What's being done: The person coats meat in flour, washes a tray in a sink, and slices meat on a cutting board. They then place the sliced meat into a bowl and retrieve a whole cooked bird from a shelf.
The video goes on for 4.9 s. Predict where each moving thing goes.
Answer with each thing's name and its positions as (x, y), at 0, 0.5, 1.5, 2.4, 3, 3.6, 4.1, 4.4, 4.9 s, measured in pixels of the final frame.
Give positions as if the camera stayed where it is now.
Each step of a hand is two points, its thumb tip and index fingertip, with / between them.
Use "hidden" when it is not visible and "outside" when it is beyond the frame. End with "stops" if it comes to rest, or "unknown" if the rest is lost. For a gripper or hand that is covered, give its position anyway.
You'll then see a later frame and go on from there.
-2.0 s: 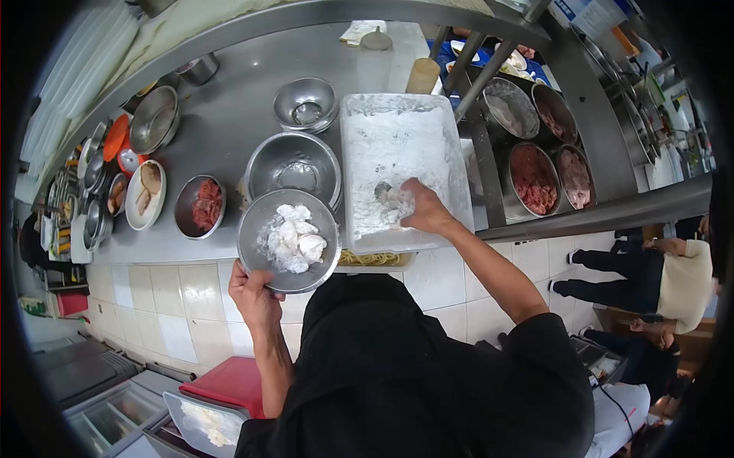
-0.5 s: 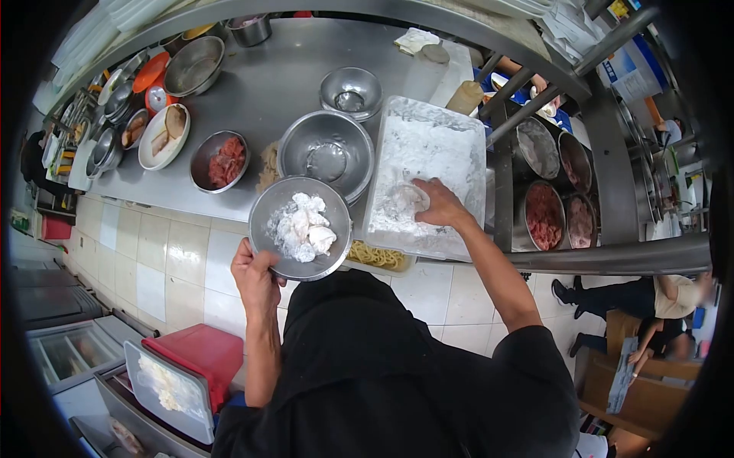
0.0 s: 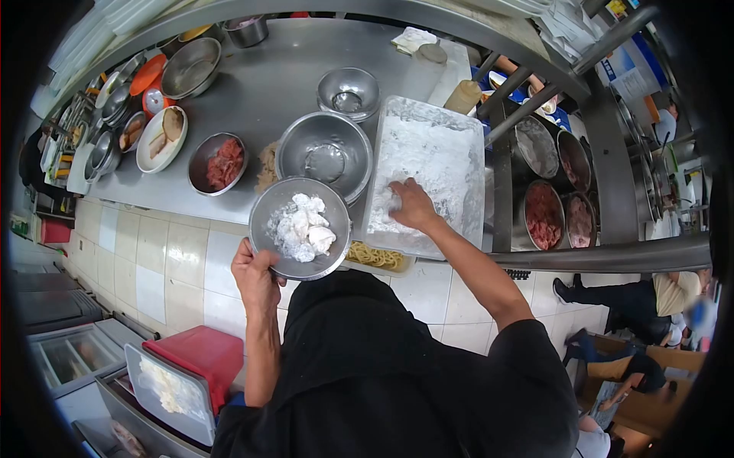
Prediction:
steel bowl of flour-coated food: (299, 228) (298, 230) (302, 229) (349, 210) (336, 208) (157, 216) (107, 224) (78, 210) (62, 246)
steel bowl of raw red meat: (218, 163) (218, 163) (218, 163) (218, 163) (218, 163) (218, 163) (249, 152) (155, 138) (72, 171)
handful of flour-coated meat pieces: (393, 200) (402, 191) (393, 191) (433, 190) (322, 185) hidden hidden hidden hidden
left hand: (272, 248)/(263, 252) (269, 250)/(262, 255) (271, 250)/(264, 251) (316, 225)/(306, 228) (309, 213)/(296, 215) (151, 234)/(145, 238) (105, 240)/(100, 244) (75, 225)/(72, 229) (61, 259)/(60, 264)
right hand: (394, 210)/(393, 182) (409, 201)/(399, 169) (403, 212)/(393, 165) (431, 198)/(430, 180) (348, 197)/(317, 174) (224, 136)/(231, 118) (263, 148)/(268, 147) (157, 130)/(166, 124) (70, 161)/(71, 161)

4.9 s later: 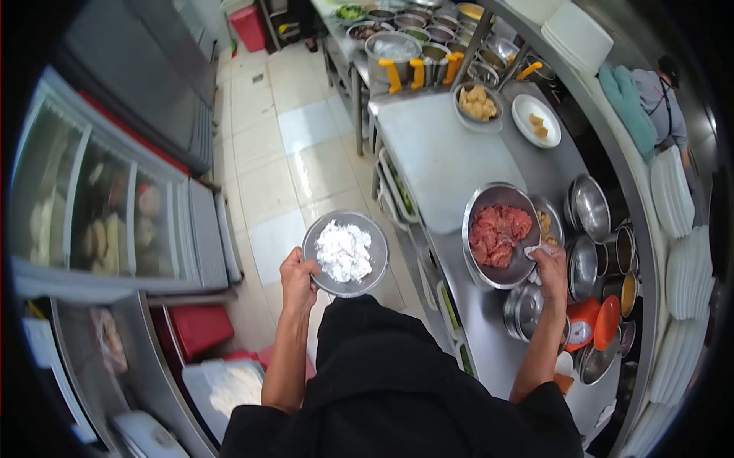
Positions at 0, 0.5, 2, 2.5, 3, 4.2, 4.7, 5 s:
steel bowl of flour-coated food: (345, 253) (354, 91) (311, 21) (370, 7) hidden hidden (398, 5) outside
steel bowl of raw red meat: (501, 235) (501, 142) (399, 2) outside stops
left hand: (318, 263)/(305, 261) (331, 93)/(323, 89) (297, 20)/(301, 19) (352, 1)/outside unknown
right hand: (531, 251)/(525, 245) (526, 156)/(521, 152) (392, 5)/(399, 5) unknown

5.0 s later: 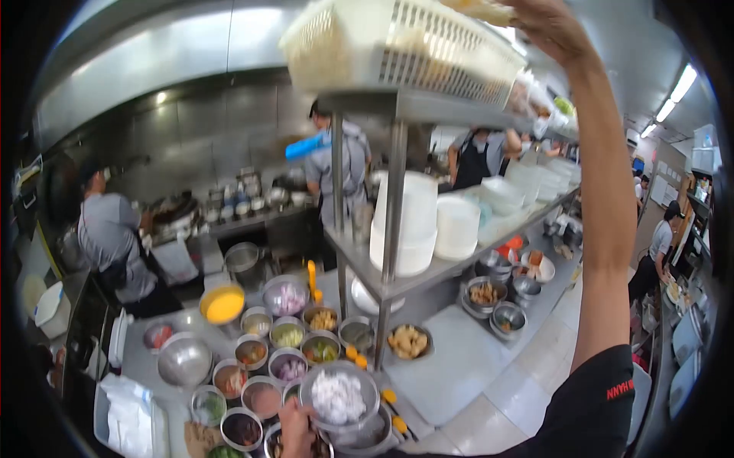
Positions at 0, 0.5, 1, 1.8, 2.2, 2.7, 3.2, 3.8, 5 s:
steel bowl of flour-coated food: (339, 396) (348, 392) (339, 391) (341, 390) (337, 391) (332, 392) (333, 395) (317, 398) outside
first handful of pale yellow dried pieces: (482, 10) (359, 386) (350, 386) (346, 386) (345, 386) (340, 389) (342, 390) (327, 391) outside
pale yellow dried piece: hidden (378, 308) (501, 66) (340, 372) (335, 370) (331, 371) (331, 375) (313, 378) hidden
second handful of pale yellow dried pieces: hidden hidden hidden hidden hidden hidden hidden outside (151, 457)
left hand: (314, 408)/(305, 405) (318, 403)/(313, 403) (310, 402)/(297, 403) (312, 397)/(299, 397) (308, 399)/(295, 400) (303, 401)/(293, 400) (304, 405)/(293, 405) (290, 409)/(281, 406) outside
right hand: outside (369, 322)/(362, 309) (490, 18)/(472, 24) (345, 77)/(344, 55) outside outside outside outside (154, 444)/(159, 446)

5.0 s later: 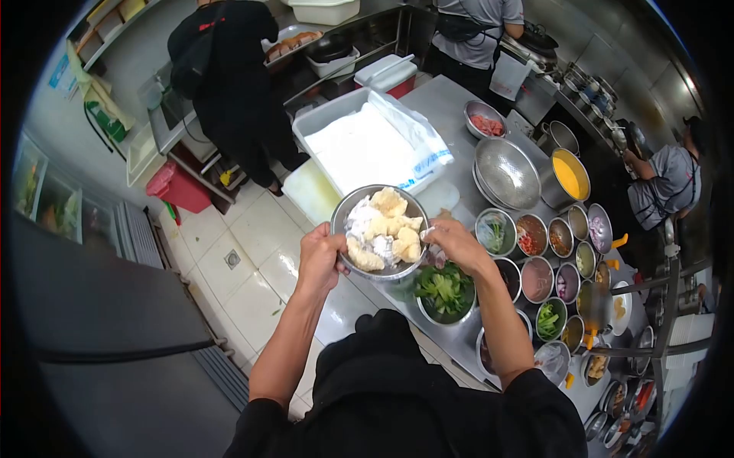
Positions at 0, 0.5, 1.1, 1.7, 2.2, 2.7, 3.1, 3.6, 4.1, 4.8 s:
steel bowl of flour-coated food: (380, 231) (427, 84) (427, 112) stops
first handful of pale yellow dried pieces: (364, 255) (413, 93) hidden hidden hidden hidden hidden hidden hidden hidden
second handful of pale yellow dried pieces: (404, 238) (439, 98) hidden hidden hidden hidden hidden hidden hidden hidden
left hand: (346, 239)/(341, 237) (305, 112)/(311, 116) (169, 223)/(173, 227) (159, 124)/(161, 127) (181, 75)/(179, 72) (182, 80)/(183, 82) (195, 82)/(200, 82) (187, 80)/(192, 81) (185, 73)/(187, 74) (184, 102)/(188, 105)
right hand: (428, 230)/(424, 232) (444, 103)/(441, 110) (476, 119)/(477, 122) (176, 137)/(169, 134) (180, 111)/(180, 108) (190, 79)/(190, 78) (195, 84)/(197, 84) (192, 82)/(192, 83) (199, 101)/(201, 102) (186, 102)/(185, 111)

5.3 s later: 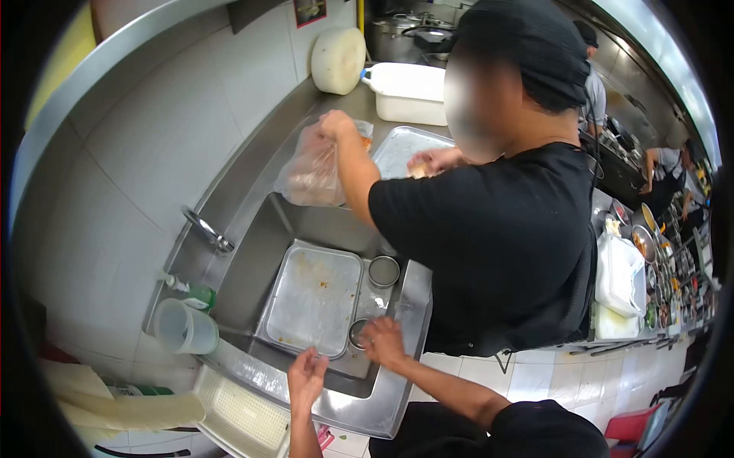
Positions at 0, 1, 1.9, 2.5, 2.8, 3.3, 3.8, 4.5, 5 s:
left hand: (326, 355)/(317, 347) (380, 220)/(375, 214) (451, 190)/(450, 179) (393, 308)/(390, 299) unknown
right hand: (361, 338)/(366, 330) (374, 332)/(380, 327) (373, 333)/(377, 320) (372, 358)/(377, 349) unknown

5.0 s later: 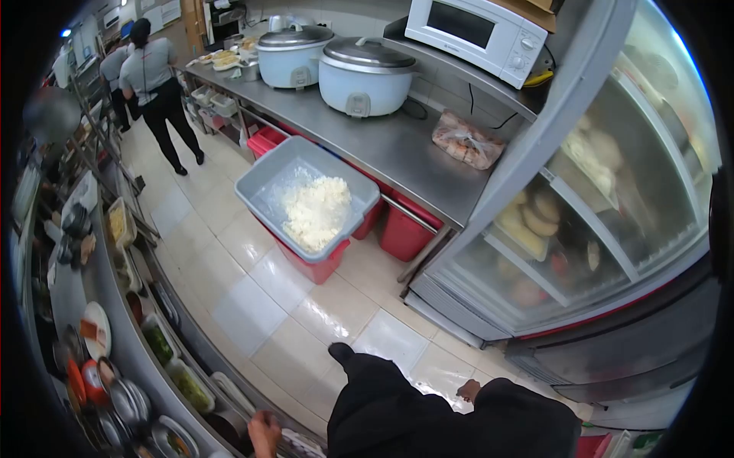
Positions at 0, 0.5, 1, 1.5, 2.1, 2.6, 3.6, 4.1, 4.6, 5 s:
large slab of roast pork belly: (88, 330) (88, 330) (88, 330) (90, 331) (75, 330) (60, 332) (82, 352) hidden hidden hidden
left hand: (273, 417)/(270, 413) (233, 386)/(233, 384) (156, 357)/(159, 356) (137, 363)/(139, 365) (166, 380)/(170, 382) (189, 392)/(193, 393) (339, 403)/(345, 399) outside unknown
right hand: (455, 385)/(461, 388) (288, 278)/(288, 273) (168, 303)/(159, 294) (90, 325)/(87, 337) (74, 328)/(78, 336) (56, 315)/(64, 347) (101, 410)/(100, 406) outside unknown

